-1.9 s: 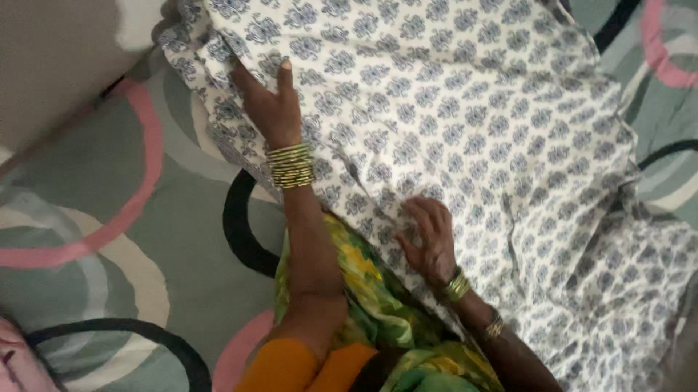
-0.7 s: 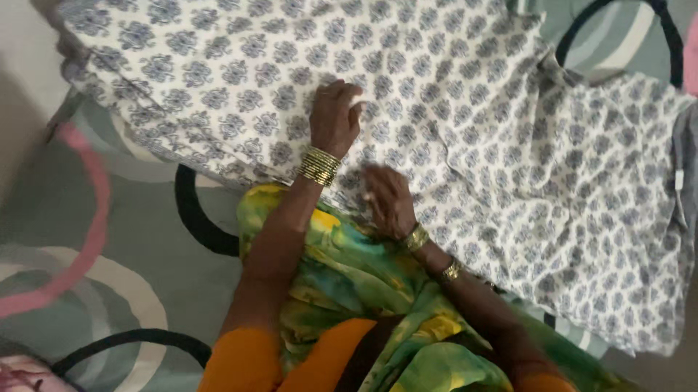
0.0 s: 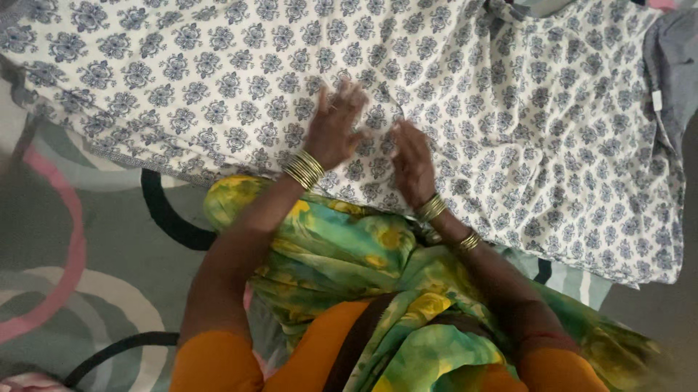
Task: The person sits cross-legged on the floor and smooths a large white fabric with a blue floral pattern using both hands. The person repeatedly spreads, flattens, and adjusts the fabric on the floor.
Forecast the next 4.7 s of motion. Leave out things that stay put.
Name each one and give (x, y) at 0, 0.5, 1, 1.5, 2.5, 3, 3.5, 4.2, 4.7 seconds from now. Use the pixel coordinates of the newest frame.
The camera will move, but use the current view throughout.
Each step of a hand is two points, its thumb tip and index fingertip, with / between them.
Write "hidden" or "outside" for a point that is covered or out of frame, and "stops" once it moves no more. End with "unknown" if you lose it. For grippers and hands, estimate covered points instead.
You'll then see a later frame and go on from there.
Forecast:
white fabric with blue floral pattern: (365, 87) (367, 78) (381, 73) (387, 73) (395, 75) (362, 80) (349, 88) (328, 68) (319, 55)
left hand: (368, 132)/(362, 97) (381, 143)/(373, 95) (388, 94)/(363, 58) (383, 72)/(361, 39) (381, 70)/(363, 36) (347, 85)/(324, 45) (304, 66)/(280, 29) (280, 28)/(254, 5) (251, 5)/outside
right hand: (391, 151)/(393, 127) (457, 124)/(470, 104) (485, 106)/(500, 83) (542, 44)/(550, 20) (575, 20)/(608, 10) (375, 83)/(377, 54) (325, 75)/(318, 45) outside outside

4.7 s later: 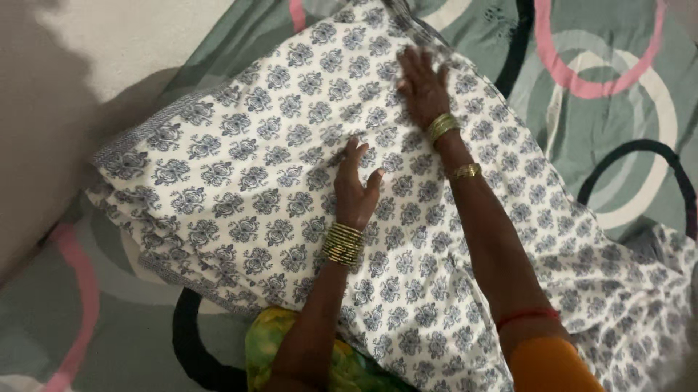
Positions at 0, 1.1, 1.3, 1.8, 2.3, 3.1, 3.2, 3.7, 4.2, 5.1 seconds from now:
white fabric with blue floral pattern: (420, 218) (412, 239) (413, 238) (409, 225) (401, 227) (427, 260) (419, 258) (430, 267) (457, 283) (456, 275)
left hand: (381, 165)/(362, 140) (369, 160)/(359, 146) (353, 158)/(354, 148) (342, 155)/(329, 135) (359, 165)/(334, 137) (408, 209)/(394, 166) (409, 212)/(393, 170) (454, 284)/(440, 247) (494, 336)/(500, 302) (531, 303)/(553, 277)
right hand: (404, 83)/(402, 54) (395, 154)/(404, 134) (413, 202)/(383, 197) (434, 42)/(437, 14) (393, 123)/(386, 97) (543, 179)/(547, 175) (541, 195)/(555, 184) (528, 320)/(549, 298) outside/(624, 388) outside

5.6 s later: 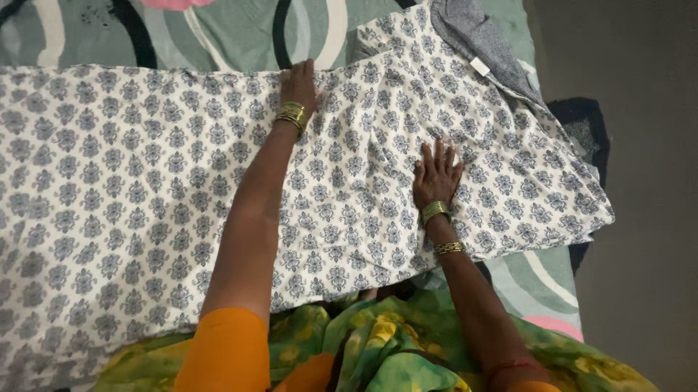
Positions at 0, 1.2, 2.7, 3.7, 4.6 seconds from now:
white fabric with blue floral pattern: (240, 191) (233, 196) (223, 203) (222, 198) (217, 191)
left hand: (310, 94)/(311, 68) (274, 119)/(246, 102) (268, 127)/(245, 106) (209, 100)/(191, 75) (153, 92)/(136, 63)
right hand: (419, 163)/(426, 143) (424, 100)/(433, 83) (431, 45)/(422, 13) (475, 51)/(488, 22) (287, 145)/(284, 120)

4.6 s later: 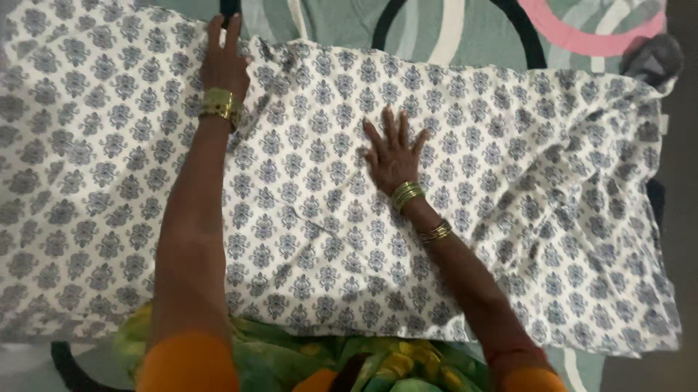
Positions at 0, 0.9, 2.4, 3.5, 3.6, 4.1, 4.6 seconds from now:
white fabric with blue floral pattern: (278, 180) (284, 176) (321, 163) (293, 182) (288, 184) (290, 186) (284, 176)
left hand: (241, 58)/(233, 24) (300, 136)/(288, 112) (388, 179)/(386, 152) (514, 293)/(534, 277) (511, 297)/(534, 284) (502, 305)/(534, 296) (452, 229)/(451, 205)
right hand: (366, 149)/(369, 121) (373, 135)/(378, 111) (640, 200)/(639, 203) (659, 252)/(677, 238) (660, 253)/(680, 239) (651, 211)/(692, 197) (580, 226)/(607, 211)

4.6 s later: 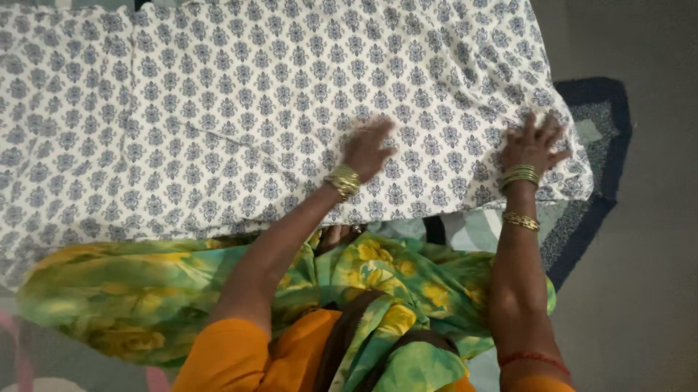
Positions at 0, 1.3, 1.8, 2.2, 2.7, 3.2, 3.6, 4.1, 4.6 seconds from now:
white fabric with blue floral pattern: (229, 120) (267, 93) (309, 74) (293, 75) (270, 90) (308, 78) (299, 78) (269, 91) (231, 105)
left hand: (394, 149)/(391, 127) (451, 84)/(454, 60) (469, 26)/outside outside outside outside (465, 36)/(466, 10) (408, 64)/(400, 35) (394, 43)/(387, 16)
right hand: (510, 131)/(532, 113) (432, 123)/(446, 102) (449, 113)/(453, 100) (450, 114)/(455, 99) (447, 115)/(453, 103) (451, 116)/(462, 97) (448, 117)/(463, 94) (420, 129)/(433, 98) (417, 126)/(427, 100)

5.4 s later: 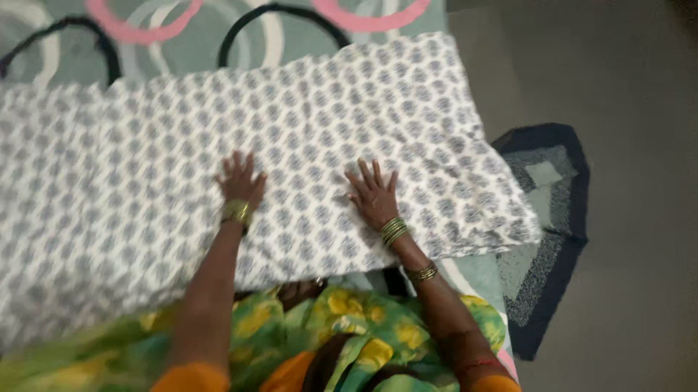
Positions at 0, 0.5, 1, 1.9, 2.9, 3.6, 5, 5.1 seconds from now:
white fabric with blue floral pattern: (180, 185) (195, 190) (197, 198) (198, 203) (196, 207) (184, 207) (168, 205) (165, 204)
left hand: (266, 174)/(250, 153) (249, 181)/(232, 164) (201, 221)/(186, 197) (247, 261)/(233, 265) (221, 221)/(222, 223) (169, 215)/(136, 201) (137, 209)/(121, 199) (127, 209)/(111, 199)
right hand: (349, 195)/(350, 172) (354, 202)/(354, 178) (353, 209)/(350, 185) (307, 259)/(302, 254) (260, 251)/(253, 234) (231, 259)/(216, 233) (143, 203)/(130, 194) (125, 166)/(124, 166)

